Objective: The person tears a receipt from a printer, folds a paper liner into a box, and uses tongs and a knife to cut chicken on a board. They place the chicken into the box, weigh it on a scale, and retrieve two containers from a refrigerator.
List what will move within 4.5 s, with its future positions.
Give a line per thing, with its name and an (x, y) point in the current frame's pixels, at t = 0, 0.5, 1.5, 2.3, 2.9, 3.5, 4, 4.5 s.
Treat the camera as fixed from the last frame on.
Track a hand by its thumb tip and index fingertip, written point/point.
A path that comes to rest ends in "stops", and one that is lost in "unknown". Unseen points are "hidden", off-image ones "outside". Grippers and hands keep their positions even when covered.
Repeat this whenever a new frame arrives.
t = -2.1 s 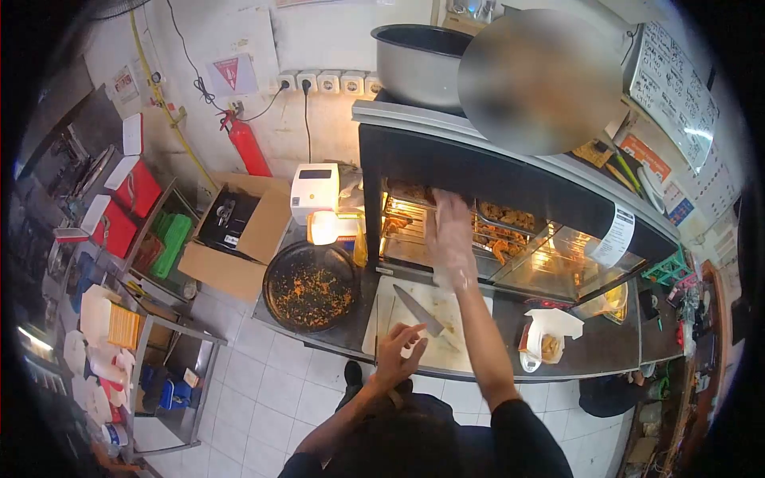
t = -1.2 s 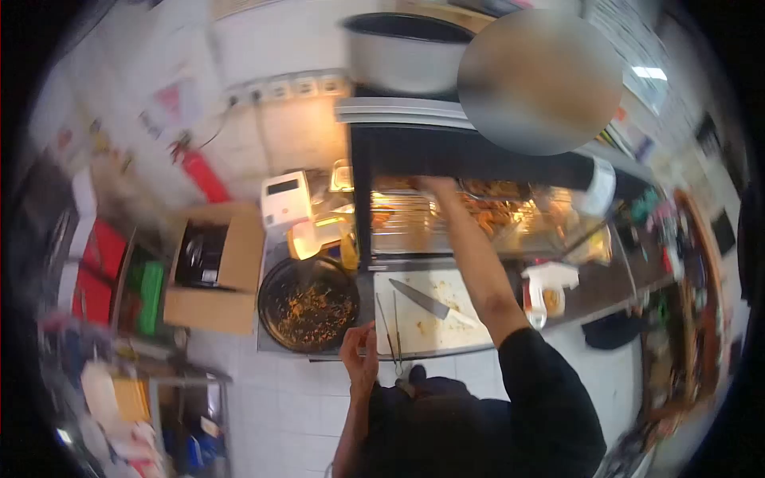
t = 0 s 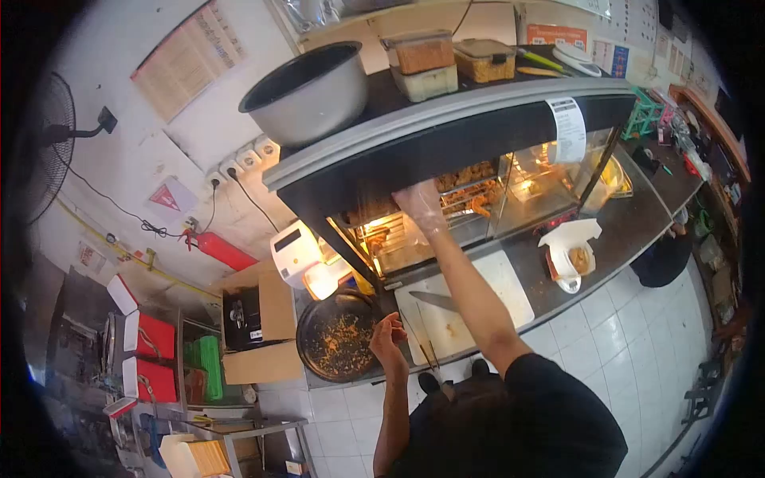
handful of fried chicken pieces: hidden (459, 210) (563, 255) (556, 257) stops
left hand: (387, 321)/(398, 314) (385, 242)/(385, 230) (402, 306)/(398, 296) (421, 322)/(420, 312) (396, 286)/(392, 273) (372, 337)/(369, 328) (413, 272)/(411, 260) (372, 346)/(371, 336)
right hand: (394, 179)/(396, 163) (470, 200)/(464, 192) (560, 253)/(561, 250) (592, 248)/(593, 246) (552, 302)/(551, 300) (562, 240)/(564, 237) (468, 192)/(465, 178) (449, 173)/(450, 159)

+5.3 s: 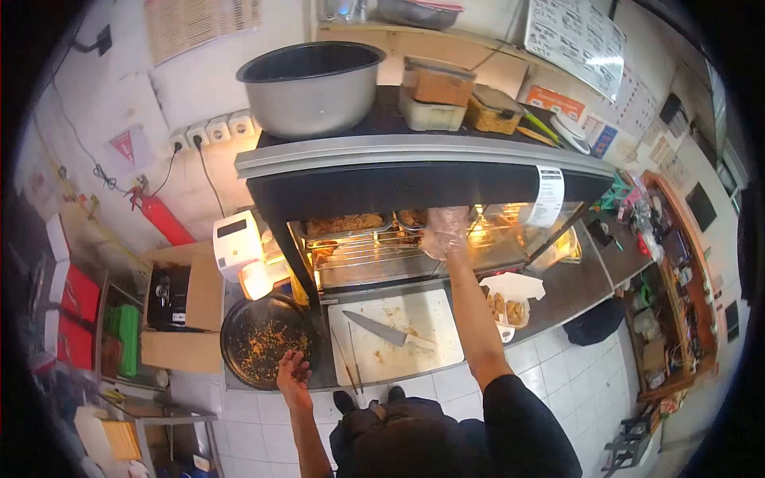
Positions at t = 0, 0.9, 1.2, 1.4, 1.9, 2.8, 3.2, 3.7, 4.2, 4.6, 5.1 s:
white paper takeout box: (509, 305) (509, 305) (509, 305) (509, 305) (509, 305) (509, 305) (509, 305) (509, 305) (509, 305) (509, 306) (543, 316)
left hand: (291, 362)/(293, 352) (297, 372)/(299, 362) (299, 370)/(300, 359) (301, 372)/(302, 361) (298, 374)/(301, 365) (300, 377)/(302, 367) (317, 376)/(317, 368) (336, 297)/(333, 283) (357, 229)/(350, 214) (362, 247)/(345, 236) (355, 247)/(342, 237)
right hand: (436, 201)/(440, 189) (420, 204)/(421, 187) (417, 205)/(416, 190) (423, 214)/(422, 199) (407, 212)/(412, 200) (498, 293)/(497, 295) (535, 296)/(534, 294) (538, 346)/(536, 345) (512, 331)/(505, 335) (509, 319)/(504, 322) (542, 330)/(545, 332)

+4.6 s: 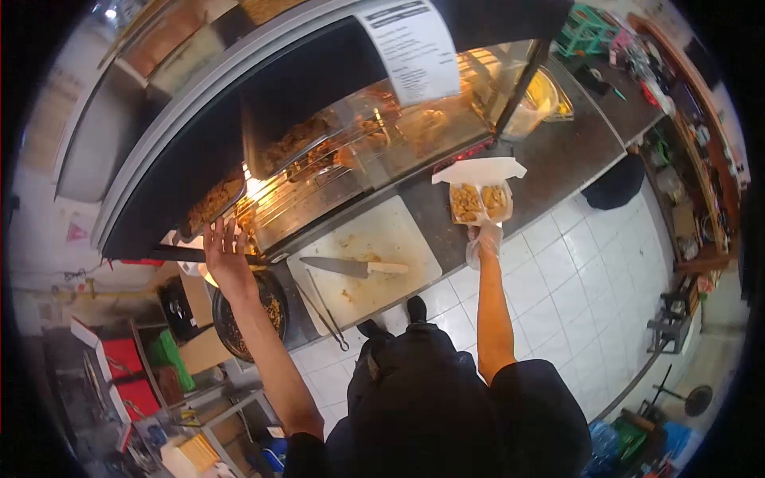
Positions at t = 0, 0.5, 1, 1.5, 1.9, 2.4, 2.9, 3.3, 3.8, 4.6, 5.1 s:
white paper takeout box: (480, 198) (538, 196) (535, 191) (535, 191) (535, 191) (535, 191) (530, 196) (494, 211) (483, 205) (482, 188) hidden
sliding glass warmer door: (406, 134) (406, 134) (406, 134) (406, 134) (408, 131) (319, 166) (290, 198) (290, 198) (290, 198) (290, 198) hidden
left hand: (219, 235)/(213, 224) (218, 235)/(213, 225) (221, 211)/(222, 200) (329, 159)/(314, 151) (352, 164)/(340, 155) (259, 221)/(254, 235) (211, 269)/(217, 286) (368, 312)/(372, 317) (468, 418)/(466, 417) outside outside
right hand: (486, 215)/(482, 218) (542, 214)/(546, 215) (479, 244)/(476, 246) (454, 266)/(454, 264) (469, 299)/(468, 294) (551, 244)/(553, 244) (548, 197)/(553, 191) (520, 205)/(524, 202) (516, 204)/(516, 192) (455, 361)/(453, 357) outside

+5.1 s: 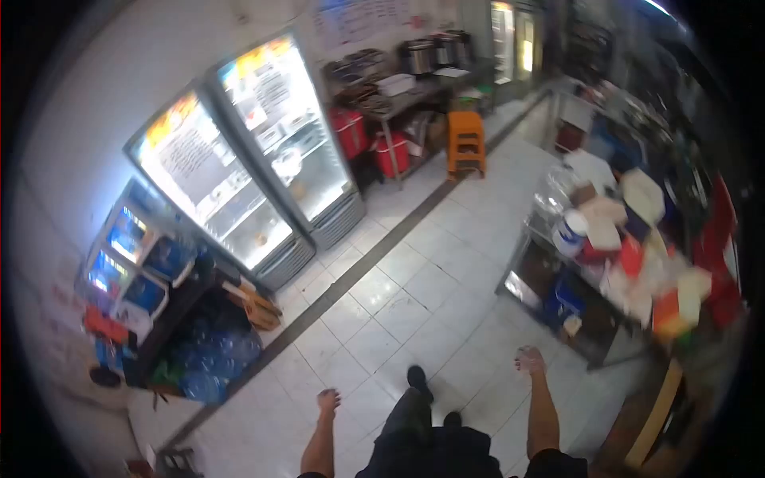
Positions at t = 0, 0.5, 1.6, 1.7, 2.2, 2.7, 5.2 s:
glass refrigerator door: (287, 131) (287, 131) (272, 104) (266, 101) (338, 82) (367, 78) (219, 193)
deep steel sauce container: hidden hidden (253, 83) (253, 83) (253, 83) (249, 78) (307, 469)
steel container of dark sauce: hidden hidden (236, 96) (236, 96) (236, 96) (236, 96) (238, 353)
left hand: (337, 391)/(339, 390) (331, 298)/(331, 299) (254, 127)/(242, 130) (253, 127)/(246, 131) (258, 94)/(248, 91) (260, 78)/(243, 82) (314, 443)/(326, 458)
right hand: (521, 354)/(518, 356) (471, 308)/(472, 309) (314, 156)/(316, 156) (294, 157)/(299, 153) (310, 165)/(318, 151) (366, 135)/(377, 125) (229, 319)/(227, 317)

